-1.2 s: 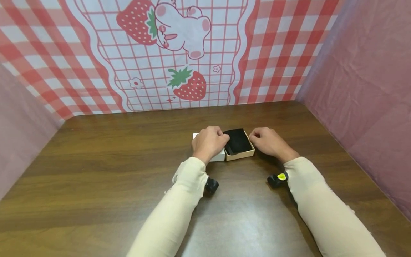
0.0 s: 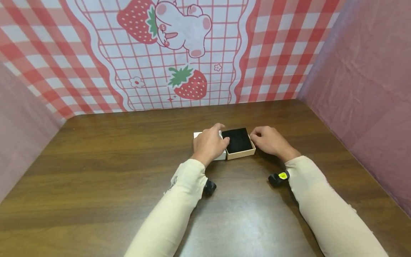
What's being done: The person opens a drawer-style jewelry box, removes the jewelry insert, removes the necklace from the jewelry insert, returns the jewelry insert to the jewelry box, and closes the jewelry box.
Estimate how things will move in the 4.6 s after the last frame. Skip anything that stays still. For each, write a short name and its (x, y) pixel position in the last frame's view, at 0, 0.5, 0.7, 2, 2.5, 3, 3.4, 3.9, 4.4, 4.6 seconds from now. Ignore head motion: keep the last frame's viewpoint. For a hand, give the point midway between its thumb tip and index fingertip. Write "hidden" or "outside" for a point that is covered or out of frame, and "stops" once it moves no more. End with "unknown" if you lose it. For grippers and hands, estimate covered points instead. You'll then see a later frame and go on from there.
left hand: (230, 132) (231, 132) (232, 133) (238, 142) (238, 143) (236, 143) (237, 143) (237, 142) (232, 138) (230, 136)

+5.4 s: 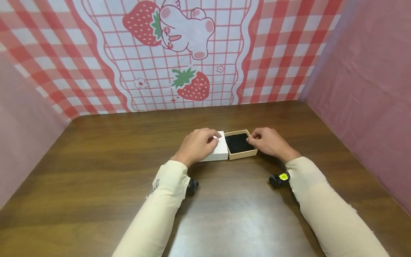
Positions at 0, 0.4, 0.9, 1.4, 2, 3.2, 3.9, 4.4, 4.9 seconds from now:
left hand: (223, 138) (216, 141) (212, 142) (211, 143) (213, 148) stops

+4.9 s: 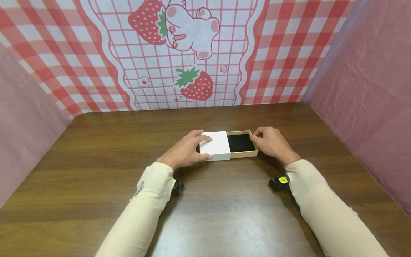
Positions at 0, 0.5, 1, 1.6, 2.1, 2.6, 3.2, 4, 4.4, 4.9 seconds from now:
right hand: (256, 138) (256, 138) (255, 139) (255, 139) (253, 140) (251, 140) (250, 141) (248, 142) stops

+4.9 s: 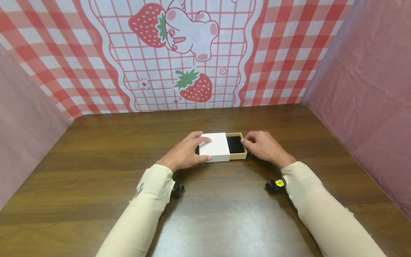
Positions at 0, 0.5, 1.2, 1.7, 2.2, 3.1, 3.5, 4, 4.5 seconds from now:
right hand: (246, 144) (245, 144) (244, 145) (243, 146) (242, 146) (240, 146) (239, 145) stops

